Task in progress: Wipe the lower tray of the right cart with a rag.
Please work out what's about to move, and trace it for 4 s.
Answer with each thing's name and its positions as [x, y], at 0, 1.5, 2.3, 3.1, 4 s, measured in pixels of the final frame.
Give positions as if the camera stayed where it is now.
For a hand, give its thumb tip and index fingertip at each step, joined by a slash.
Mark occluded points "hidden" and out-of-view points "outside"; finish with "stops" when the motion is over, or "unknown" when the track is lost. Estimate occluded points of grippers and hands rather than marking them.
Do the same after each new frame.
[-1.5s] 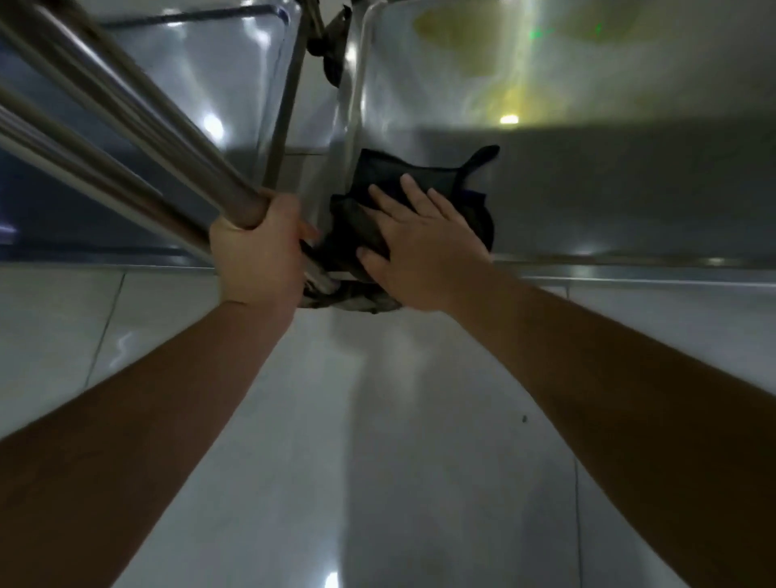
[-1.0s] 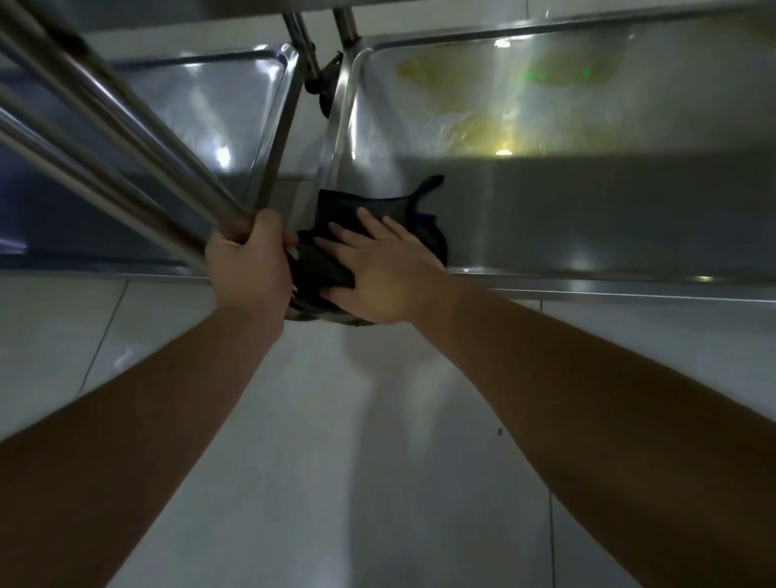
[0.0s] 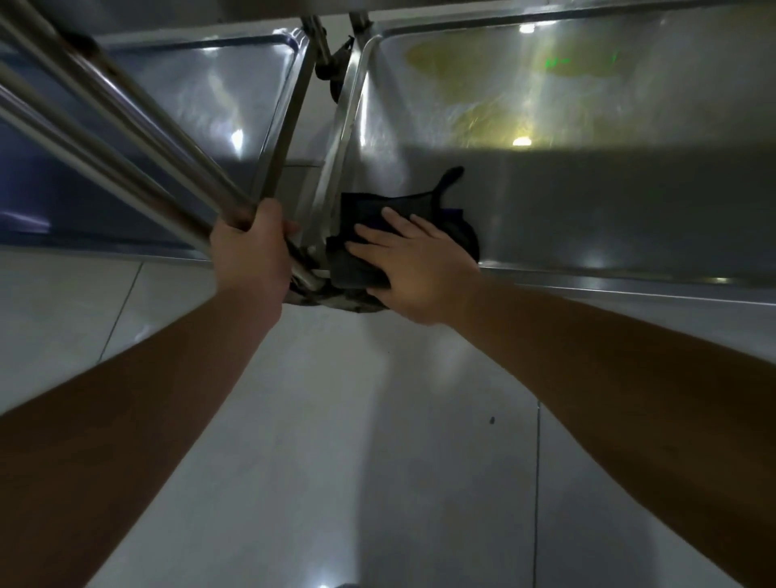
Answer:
black rag: [400, 235] outside outside outside outside
left hand: [273, 208]/[285, 219] [736, 302]/[698, 230] [722, 306]/[680, 236] [712, 311]/[679, 241] [709, 308]/[676, 245]
right hand: [366, 283]/[348, 236] outside outside outside outside

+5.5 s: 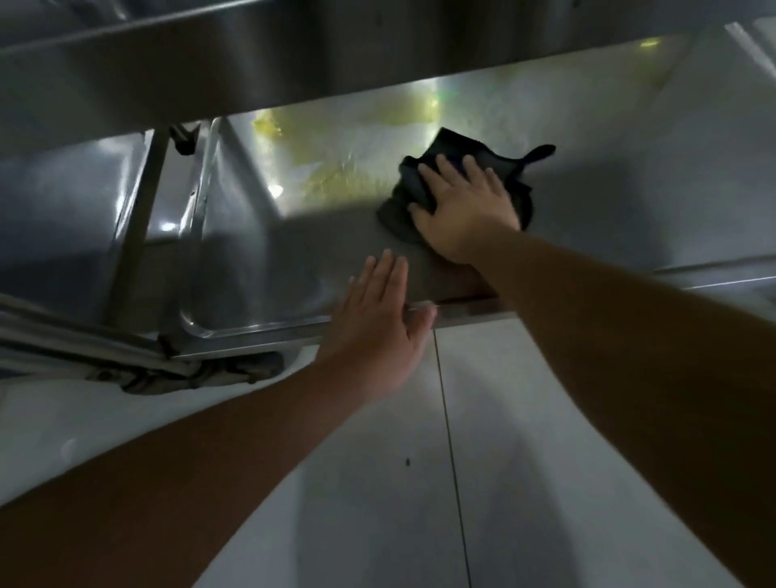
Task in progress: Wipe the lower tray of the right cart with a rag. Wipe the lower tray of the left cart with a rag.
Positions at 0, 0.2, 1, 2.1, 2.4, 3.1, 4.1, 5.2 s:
black rag: [458, 188] [598, 187] [385, 198] [417, 265] [517, 272] [760, 242] [666, 310] hidden
left hand: [428, 300]/[399, 251] [328, 296]/[297, 254] [292, 304]/[258, 267] [292, 306]/[258, 271] [335, 298]/[304, 258] [429, 291]/[396, 249] [430, 309]/[403, 262] unknown
right hand: [414, 204]/[429, 164] [557, 185]/[587, 152] [340, 205]/[370, 170] [379, 310]/[373, 255] [490, 335]/[464, 258] [714, 303]/[709, 216] [693, 339]/[655, 325] unknown

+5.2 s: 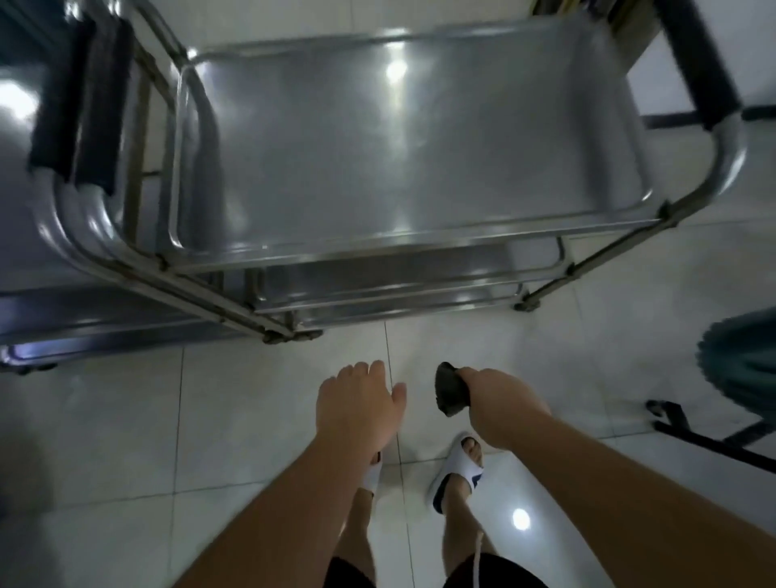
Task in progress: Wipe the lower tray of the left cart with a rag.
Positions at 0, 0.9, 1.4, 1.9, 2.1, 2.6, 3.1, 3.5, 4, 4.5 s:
black rag: [453, 388] outside outside outside outside outside outside outside outside outside
left hand: [397, 380]/[377, 371] outside/[761, 309] outside outside outside outside outside outside outside outside
right hand: [483, 402]/[462, 385] outside outside outside outside outside outside outside outside outside

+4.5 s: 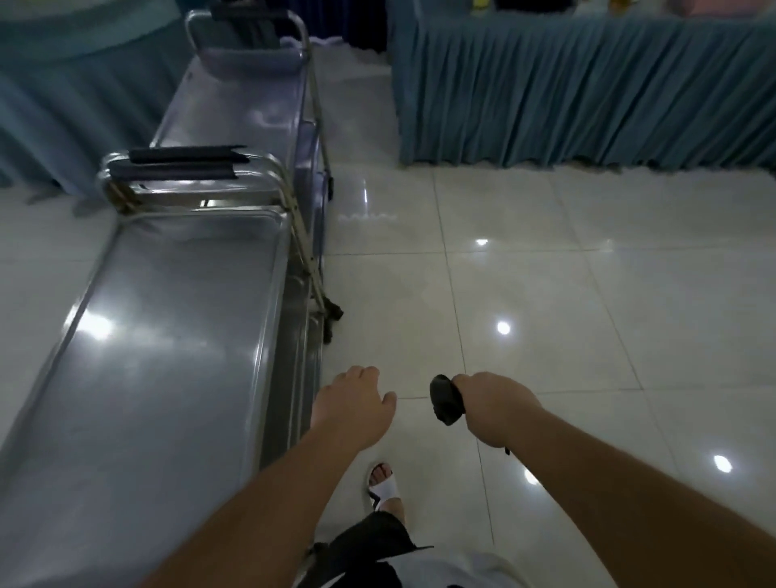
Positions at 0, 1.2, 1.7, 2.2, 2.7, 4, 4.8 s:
black rag: [446, 399] [346, 372] [355, 454] [344, 464] [290, 486] [266, 475] [226, 517]
left hand: [391, 388]/[375, 371] [358, 445]/[337, 461] [373, 508]/[360, 520] [372, 515]/[361, 527] [332, 526]/[316, 531] [292, 559]/[299, 559] [294, 559]/[301, 559]
right hand: [478, 414]/[463, 397] [355, 351]/[346, 364] [364, 437]/[349, 451] [346, 459]/[341, 465] [298, 482]/[280, 490] [263, 501]/[245, 493] [229, 541]/[209, 536]

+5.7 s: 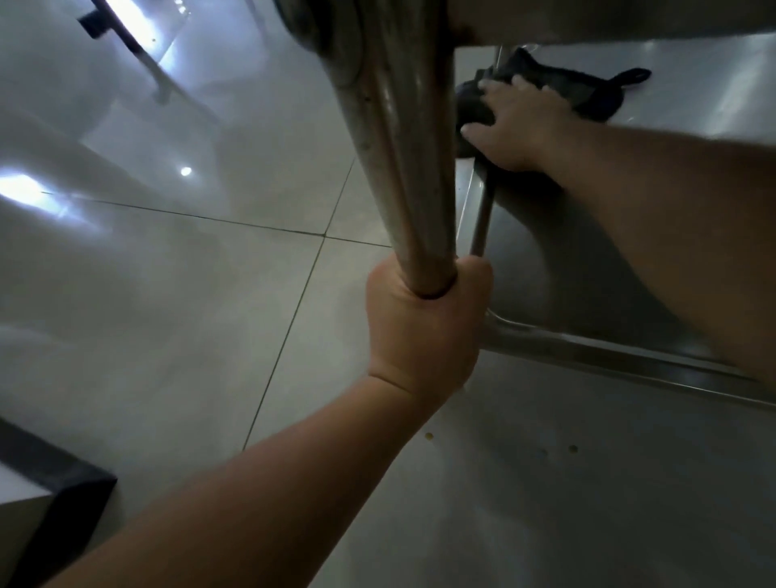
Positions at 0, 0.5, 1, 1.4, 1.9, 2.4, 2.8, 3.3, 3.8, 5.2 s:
black rag: [533, 103] [524, 232] [548, 254] [622, 313] outside outside outside outside outside outside
left hand: [474, 268]/[464, 296] [476, 269]/[460, 295] [470, 265]/[460, 289] [466, 262]/[417, 265] [731, 422]/[689, 333] outside outside outside outside outside
right hand: [465, 128]/[482, 91] [463, 257]/[436, 217] [473, 276]/[475, 216] [561, 382]/[534, 313] outside/[752, 347] outside outside outside outside outside

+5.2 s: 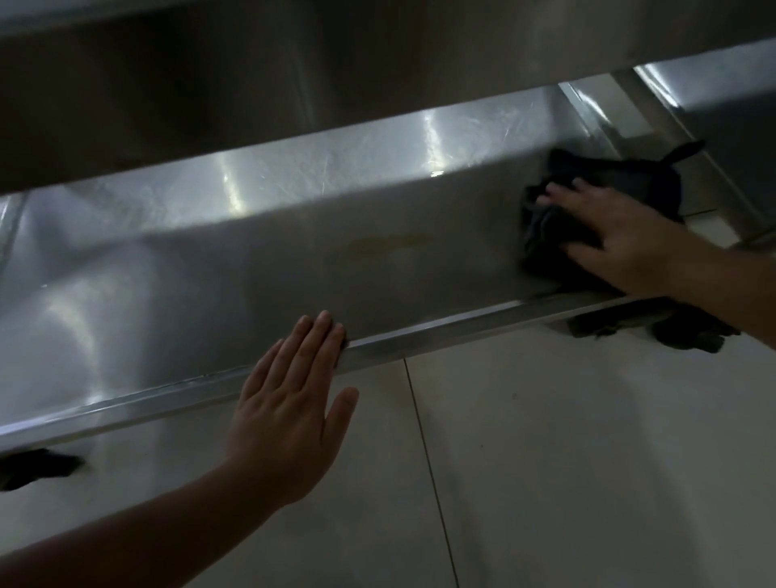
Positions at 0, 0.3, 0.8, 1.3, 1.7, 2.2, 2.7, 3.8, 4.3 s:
black rag: [600, 218] [568, 145] [442, 242] [450, 262] [568, 204] [276, 278] [511, 198] [254, 297] [309, 258]
left hand: [350, 384]/[334, 328] [354, 384]/[334, 326] [352, 385]/[335, 323] [351, 385]/[332, 320] [313, 386]/[288, 313] [204, 373]/[177, 319] [210, 373]/[179, 319] [30, 416]/outside [23, 424]/[10, 372]
right hand: [563, 250]/[545, 198] [540, 143]/[578, 107] [398, 277]/[388, 229] [390, 288]/[402, 235] [514, 206]/[548, 175] [225, 325]/[213, 272] [465, 198]/[509, 173] [183, 333]/[210, 274] [267, 286]/[289, 233]

